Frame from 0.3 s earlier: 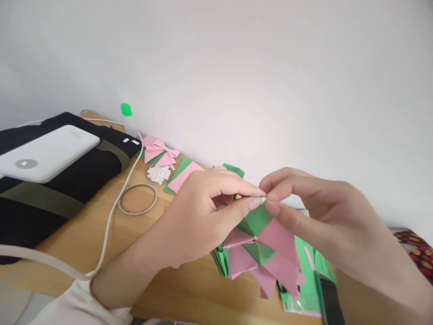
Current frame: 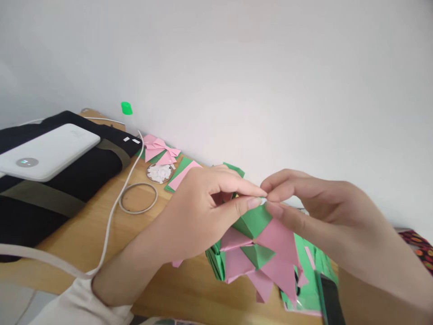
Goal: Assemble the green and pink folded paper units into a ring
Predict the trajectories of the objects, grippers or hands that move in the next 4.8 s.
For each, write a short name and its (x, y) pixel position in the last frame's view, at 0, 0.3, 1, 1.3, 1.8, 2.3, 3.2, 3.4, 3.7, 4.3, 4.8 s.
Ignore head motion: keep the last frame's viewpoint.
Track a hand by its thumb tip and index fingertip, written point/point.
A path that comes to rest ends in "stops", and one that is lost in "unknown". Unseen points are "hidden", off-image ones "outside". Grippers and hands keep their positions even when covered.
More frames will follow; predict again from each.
green and pink origami assembly: (254, 244) (255, 243) (254, 245) (256, 245) (261, 239) (280, 222) (287, 208) (287, 235) (275, 244) stops
small white tape backing strip: (261, 200) (262, 203) (268, 207) (275, 212) (273, 210) (286, 207) (291, 215) (266, 202) (236, 187) (158, 166) hidden
left hand: (254, 195)/(274, 202) (254, 197)/(273, 202) (259, 202)/(265, 208) (268, 207)/(274, 211) (268, 206)/(271, 208) (291, 211)/(282, 215) (296, 219)/(290, 225) (286, 216)/(284, 227) (233, 181)/(229, 187) (159, 163)/(157, 168) (160, 163)/(155, 167)
right hand: (263, 208)/(267, 216) (265, 208)/(264, 215) (269, 207)/(268, 215) (278, 218)/(270, 221) (276, 211)/(276, 222) (288, 221)/(285, 219) (297, 230)/(292, 229) (296, 231)/(292, 232) (293, 232)/(296, 243) (292, 230)/(293, 243) (291, 232)/(290, 243)

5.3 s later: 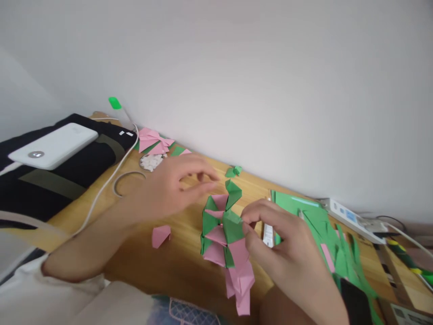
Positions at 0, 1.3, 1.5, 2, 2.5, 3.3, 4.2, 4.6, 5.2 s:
green and pink origami assembly: (227, 242) (249, 225) (251, 227) (254, 232) (253, 236) (254, 235) (224, 223) (223, 225) (231, 222)
left hand: (215, 181)/(217, 182) (242, 197)/(249, 191) (244, 199)/(250, 197) (251, 206)/(250, 211) (249, 215)/(249, 216) (234, 205)/(243, 203) (155, 254)/(169, 226) (196, 204)/(202, 181) (161, 239)/(166, 220)
right hand: (252, 228)/(244, 236) (253, 207)/(247, 215) (257, 209)/(253, 223) (259, 217)/(255, 229) (260, 221)/(258, 237) (262, 220)/(257, 235) (232, 214)/(244, 233) (238, 220)/(237, 233) (244, 218)/(247, 226)

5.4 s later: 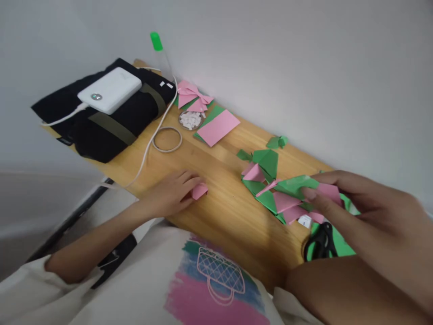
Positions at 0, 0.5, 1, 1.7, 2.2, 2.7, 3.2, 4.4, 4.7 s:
green and pink origami assembly: (281, 191) (292, 195) (317, 188) (308, 178) (315, 179) (326, 184) (337, 190) (341, 187) (335, 186)
pink folded paper unit: (200, 191) (248, 177) hidden (325, 108) (322, 119) (327, 132) (337, 135) (349, 131) (340, 134)
left hand: (195, 196)/(203, 185) (247, 169)/(239, 177) (349, 108)/(352, 111) (311, 120)/(308, 125) (317, 126)/(304, 135) (328, 133)/(331, 138) (325, 139)/(329, 142) (343, 126)/(326, 154) (339, 137)/(321, 159)
right hand: (308, 191)/(301, 200) (315, 188)/(307, 200) (333, 177)/(323, 188) (329, 165)/(316, 178) (337, 164)/(324, 170) (350, 172)/(337, 191) (364, 179)/(352, 177) (374, 184)/(367, 200) (361, 178)/(350, 184)

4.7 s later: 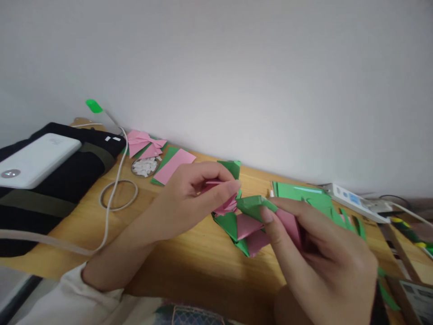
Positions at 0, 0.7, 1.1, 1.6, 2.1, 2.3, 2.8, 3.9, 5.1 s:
green and pink origami assembly: (250, 222) (247, 222) (246, 222) stops
pink folded paper unit: (222, 197) (218, 196) (216, 195) (214, 195) (214, 195) (213, 195) (212, 195) (213, 194) (216, 195)
right hand: (263, 211)/(259, 217) (262, 209)/(252, 207) (264, 214)/(252, 211) (258, 213)/(253, 218) (258, 214)/(252, 220) (256, 214)/(257, 232) (255, 215)/(254, 227) (255, 212)/(255, 229) (250, 211)/(244, 215)

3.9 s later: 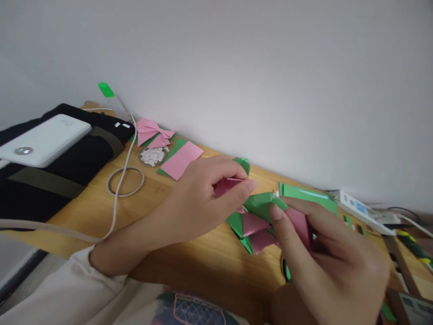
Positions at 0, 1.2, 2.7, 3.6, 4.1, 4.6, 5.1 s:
pink folded paper unit: (228, 189) (232, 190) (235, 193) (239, 193) (244, 193) (249, 193) (249, 196)
left hand: (251, 180)/(242, 202) (253, 180)/(248, 198) (261, 184)/(250, 202) (257, 194)/(253, 199) (241, 201)/(263, 189) (241, 203)/(270, 192) (240, 206)/(279, 199)
right hand: (271, 211)/(271, 229) (266, 210)/(259, 213) (266, 215)/(256, 223) (266, 208)/(264, 230) (270, 205)/(267, 231) (272, 201)/(271, 229) (273, 204)/(264, 224)

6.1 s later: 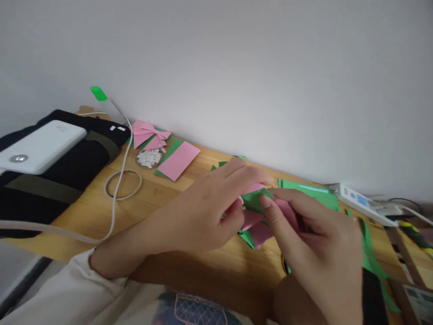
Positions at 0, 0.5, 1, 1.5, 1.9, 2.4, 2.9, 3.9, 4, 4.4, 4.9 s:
green and pink origami assembly: (256, 215) (255, 216) (256, 217) (256, 219) (257, 218) (256, 220) (255, 219) (257, 216) (257, 216) (258, 224) (261, 223)
pink folded paper unit: (246, 191) (249, 192) (249, 194) (248, 197) (249, 194) (255, 192) (253, 192) (246, 196) (246, 197) (246, 201) (249, 204)
left hand: (234, 202)/(272, 192) (239, 202)/(270, 196) (234, 204)/(273, 198) (237, 208)/(267, 206) (235, 205)/(271, 191) (234, 204)/(260, 200) (243, 199)/(265, 199) (241, 186)/(260, 189) (240, 185)/(259, 189) (240, 189)/(265, 190) (239, 190)/(265, 194)
right hand: (269, 200)/(260, 221) (265, 203)/(259, 222) (262, 201)/(253, 209) (260, 204)/(261, 220) (263, 203)/(260, 222) (259, 202)/(258, 216) (262, 201)/(252, 205) (265, 198)/(256, 202) (266, 199)/(257, 205) (271, 202)/(263, 214) (271, 201)/(261, 210)

